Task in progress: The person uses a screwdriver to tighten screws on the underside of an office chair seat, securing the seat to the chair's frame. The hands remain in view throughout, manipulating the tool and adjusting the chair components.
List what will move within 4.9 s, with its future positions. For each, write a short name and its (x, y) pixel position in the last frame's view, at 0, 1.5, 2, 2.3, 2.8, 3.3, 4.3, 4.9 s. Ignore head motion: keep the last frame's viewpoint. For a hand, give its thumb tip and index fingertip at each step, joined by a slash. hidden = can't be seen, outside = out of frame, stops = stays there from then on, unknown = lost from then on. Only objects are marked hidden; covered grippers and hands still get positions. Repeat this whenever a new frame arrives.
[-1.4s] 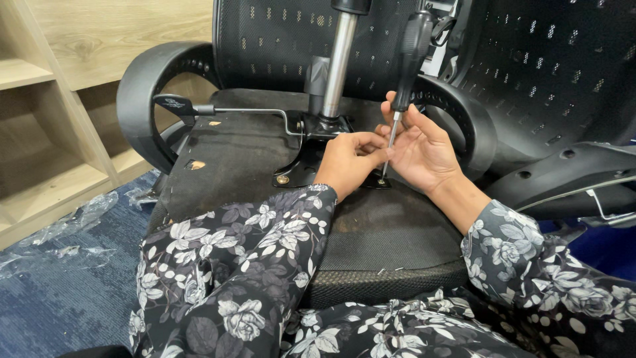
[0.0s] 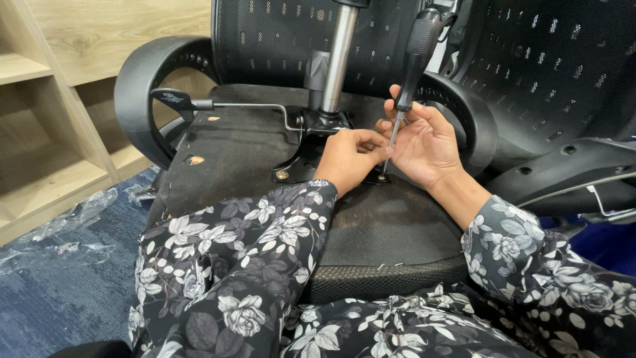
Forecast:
black-handled screwdriver: (405, 96) (404, 96) (405, 77) (381, 105) (369, 109) (381, 102) (349, 98) (347, 98)
left hand: (391, 151)/(387, 144) (391, 152)/(386, 147) (352, 124)/(352, 123) (294, 147)/(295, 142) (296, 149)/(300, 142) (296, 116)/(302, 126) (317, 138)/(324, 134) (320, 147)/(329, 139)
right hand: (416, 104)/(396, 90) (414, 109)/(401, 108) (423, 73)/(394, 57) (394, 94)/(363, 96) (371, 105)/(350, 111) (389, 85)/(370, 106) (346, 109)/(332, 98) (346, 111)/(337, 94)

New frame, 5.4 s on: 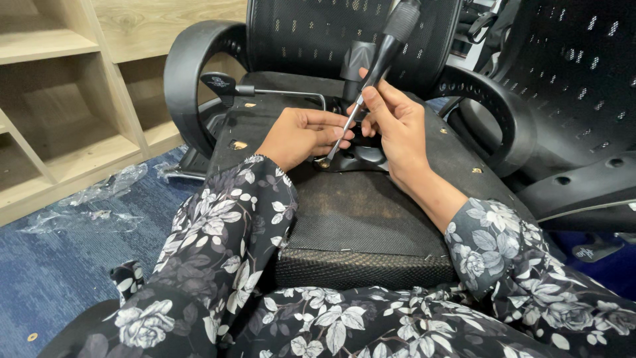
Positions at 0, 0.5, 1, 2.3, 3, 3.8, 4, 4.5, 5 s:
black-handled screwdriver: (372, 81) (356, 69) (358, 73) (356, 70) (358, 73) (355, 70) (364, 73) (362, 74) (355, 72)
left hand: (340, 132)/(349, 122) (333, 125)/(342, 118) (333, 127)/(342, 118) (338, 129)/(343, 126) (335, 128)/(346, 124) (338, 128)/(339, 129) (340, 132)/(336, 133) (337, 124)/(341, 127) (336, 127)/(344, 127)
right hand: (368, 90)/(361, 72) (354, 79)/(347, 61) (357, 82)/(348, 65) (360, 82)/(356, 66) (357, 84)/(361, 70) (361, 83)/(348, 67) (363, 82)/(345, 70) (363, 82)/(362, 81) (364, 84)/(345, 71)

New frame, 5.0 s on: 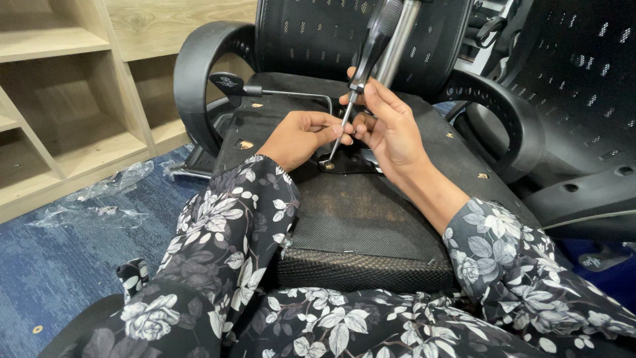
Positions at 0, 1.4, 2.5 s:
right hand: (371, 88)/(352, 74) (372, 86)/(346, 74) (349, 105)/(335, 107)

